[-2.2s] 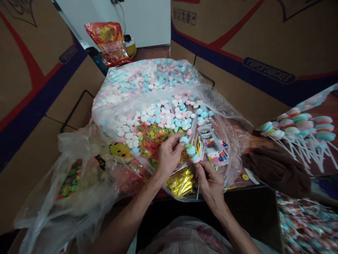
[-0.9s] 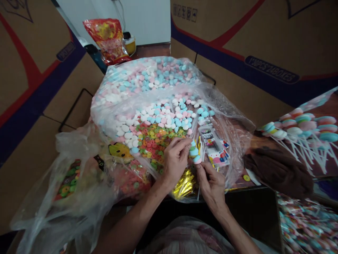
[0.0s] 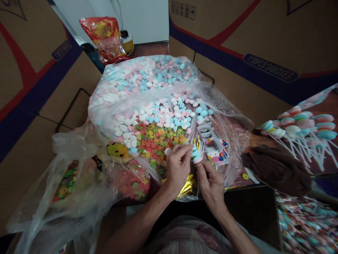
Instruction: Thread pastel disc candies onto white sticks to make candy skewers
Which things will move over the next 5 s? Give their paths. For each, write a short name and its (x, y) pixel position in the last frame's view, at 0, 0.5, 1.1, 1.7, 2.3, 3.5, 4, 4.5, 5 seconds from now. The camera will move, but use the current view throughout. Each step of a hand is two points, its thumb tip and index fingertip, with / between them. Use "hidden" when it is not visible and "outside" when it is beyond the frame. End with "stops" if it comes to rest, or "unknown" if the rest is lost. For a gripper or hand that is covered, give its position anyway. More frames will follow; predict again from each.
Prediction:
candy skewer with blue discs: (196, 155) (191, 155) (186, 153) (284, 131) (277, 132) stops
white stick with pastel candies: hidden hidden hidden hidden hidden (209, 147) (203, 148) (201, 150) (193, 155)
pale pink disc candy: hidden hidden hidden hidden hidden hidden hidden (190, 135) (185, 141)
left hand: (191, 150)/(196, 146) (182, 144)/(184, 137) (181, 142)/(177, 142) (164, 153)/(167, 145) (169, 148)/(169, 145) (184, 131)/(190, 135) (188, 134)/(193, 133) (194, 138)/(194, 134) (188, 139)/(187, 138)
right hand: (198, 164)/(195, 171) (196, 166)/(192, 168) (196, 164)/(189, 165) (300, 141)/(289, 143) (262, 138)/(255, 137) (214, 155)/(210, 156) (204, 156)/(202, 159) (204, 158)/(200, 160) (198, 162)/(191, 160)

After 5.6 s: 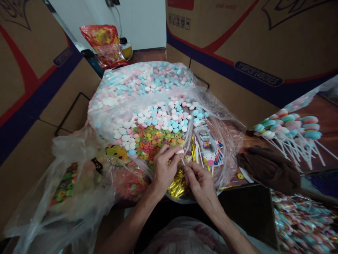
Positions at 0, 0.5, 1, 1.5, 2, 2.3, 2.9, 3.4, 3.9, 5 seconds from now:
white stick with pastel candies: (184, 162) (190, 159) (189, 159) (184, 159) (185, 159) (186, 160) (186, 157) (185, 152) stops
pale pink disc candy: (180, 152) (188, 157) hidden hidden hidden hidden hidden hidden hidden hidden
orange ring candy: hidden hidden hidden (178, 144) (181, 150) (184, 154) hidden hidden hidden hidden
left hand: (179, 152)/(183, 148) (180, 154)/(187, 150) (179, 146)/(183, 148) (180, 144)/(175, 144) (184, 148)/(177, 147) (188, 153)/(180, 146) (189, 151)/(183, 146) (171, 127)/(178, 124) (175, 130)/(178, 126) (169, 139)/(176, 134)
right hand: (186, 166)/(186, 176) (191, 162)/(191, 170) (192, 164)/(190, 171) (188, 166)/(184, 168) (189, 166)/(185, 168) (189, 164)/(187, 171) (190, 163)/(186, 168) stops

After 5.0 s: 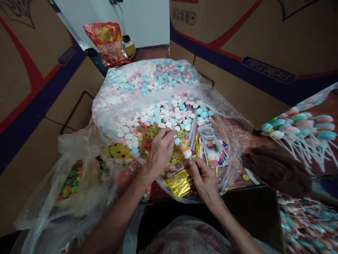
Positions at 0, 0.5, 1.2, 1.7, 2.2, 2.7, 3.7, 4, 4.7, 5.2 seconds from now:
white stick with pastel candies: (187, 153) (193, 152) (205, 151) (194, 154) (187, 155) (187, 154) (187, 157) (190, 152) (195, 152) (194, 152)
blue disc candy: (177, 141) (178, 138) (185, 142) (190, 144) (182, 139) (180, 140) (187, 149) (188, 146) hidden hidden
left hand: (172, 138)/(179, 133) (178, 138)/(182, 135) (189, 145)/(195, 144) (185, 144)/(194, 142) (183, 141)/(184, 136) (181, 140)/(181, 135) (182, 150)/(190, 147) (181, 144)/(187, 139) (183, 151)/(185, 153) (182, 151)/(184, 154)
right hand: (190, 162)/(188, 169) (195, 161)/(193, 168) (206, 161)/(203, 171) (198, 165)/(194, 170) (192, 166)/(187, 166) (191, 165)/(187, 166) (188, 160)/(189, 172) (192, 157)/(193, 169) (197, 160)/(196, 169) (197, 160)/(195, 170)

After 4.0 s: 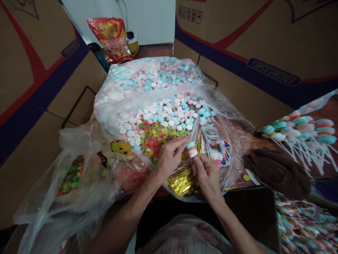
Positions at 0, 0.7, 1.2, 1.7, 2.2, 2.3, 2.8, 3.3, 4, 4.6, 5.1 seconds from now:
left hand: (184, 143)/(190, 138) (185, 150)/(187, 152) (185, 149)/(186, 153) (182, 147)/(185, 151) (183, 147)/(186, 150) (182, 148)/(186, 150) (181, 143)/(183, 143) (182, 140)/(183, 137) (184, 140)/(184, 138) (183, 137)/(180, 136) (183, 137)/(178, 137)
right hand: (194, 156)/(196, 168) (200, 158)/(198, 168) (199, 159)/(197, 168) (199, 159)/(198, 169) (198, 158)/(196, 167) (198, 158)/(196, 167) (197, 159)/(195, 168) (192, 162)/(190, 168) stops

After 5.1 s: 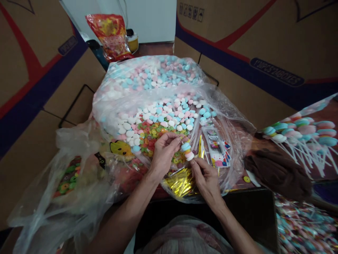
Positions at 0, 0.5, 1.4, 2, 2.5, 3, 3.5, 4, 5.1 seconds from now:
white stick with pastel candies: (189, 153) (188, 154) (196, 154) (197, 153) (196, 152) (196, 152) (195, 152) (197, 152) (192, 151)
white disc candy: hidden hidden hidden hidden hidden hidden hidden (187, 128) (185, 135)
left hand: (184, 137)/(178, 137) (184, 141)/(176, 137) (197, 142)/(190, 140) (178, 130)/(182, 127) (186, 125)/(190, 122) (188, 130)/(191, 130) (189, 133)/(192, 135) (187, 131)/(189, 126) (186, 138)/(187, 132)
right hand: (192, 162)/(189, 168) (192, 162)/(189, 169) (198, 161)/(198, 173) (199, 160)/(199, 173) (199, 160)/(197, 171) (199, 160)/(197, 171) (198, 160)/(196, 170) (199, 159)/(198, 171) (195, 160)/(195, 172)

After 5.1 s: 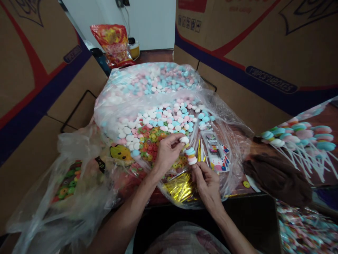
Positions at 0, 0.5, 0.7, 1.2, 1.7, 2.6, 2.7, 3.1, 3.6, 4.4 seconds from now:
white stick with pastel candies: (191, 156) (191, 156) (192, 156) (191, 157) (192, 158) (191, 154) (191, 153) (191, 155) (200, 144) (289, 137)
white disc candy: (184, 140) (187, 144) (188, 144) (189, 148) (191, 151) hidden hidden hidden hidden hidden
left hand: (185, 143)/(186, 137) (183, 145)/(191, 141) (184, 146)/(192, 141) (185, 146)/(192, 144) (187, 151)/(195, 149) (185, 145)/(186, 142) (186, 145)/(187, 140) (187, 147)/(190, 142) (185, 144)/(182, 132) (185, 147)/(186, 143)
right hand: (194, 164)/(195, 176) (194, 166)/(195, 178) (194, 166)/(195, 177) (194, 167)/(195, 179) (195, 167)/(196, 178) (196, 168)/(192, 174) (197, 168)/(194, 176) (195, 166)/(195, 176) (212, 159)/(208, 169) (310, 138)/(300, 138)

